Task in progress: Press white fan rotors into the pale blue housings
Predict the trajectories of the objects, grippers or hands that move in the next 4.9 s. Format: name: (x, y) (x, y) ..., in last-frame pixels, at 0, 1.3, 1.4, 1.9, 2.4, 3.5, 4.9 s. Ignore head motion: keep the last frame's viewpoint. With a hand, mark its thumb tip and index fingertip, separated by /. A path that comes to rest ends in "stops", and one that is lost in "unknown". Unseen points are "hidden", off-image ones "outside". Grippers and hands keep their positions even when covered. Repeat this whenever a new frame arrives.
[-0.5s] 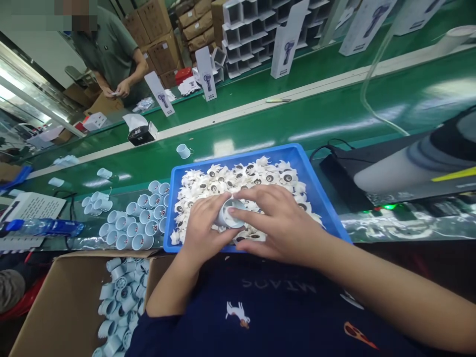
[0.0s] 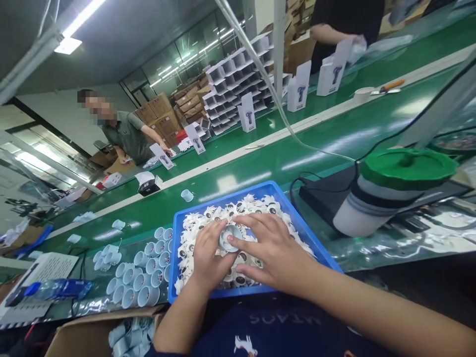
pale blue housing with rotor: (231, 238) (223, 190) stops
pale blue housing: (187, 195) (187, 195) (200, 193) (197, 224) (267, 280) (197, 254) (192, 253)
white cylindrical dispenser with green lid: (387, 193) (387, 193) (387, 193) (410, 187) (289, 200) (416, 179) (416, 179)
left hand: (229, 243)/(228, 223) (216, 173)/(214, 166) (212, 175)/(209, 169) (205, 230)/(199, 211) (296, 285)/(272, 265) (216, 250)/(198, 236) (204, 259)/(186, 237)
right hand: (234, 264)/(229, 241) (401, 252)/(405, 229) (396, 226)/(442, 186) (368, 204)/(365, 191) (285, 207)/(268, 192) (267, 222)/(268, 196) (251, 235)/(248, 230)

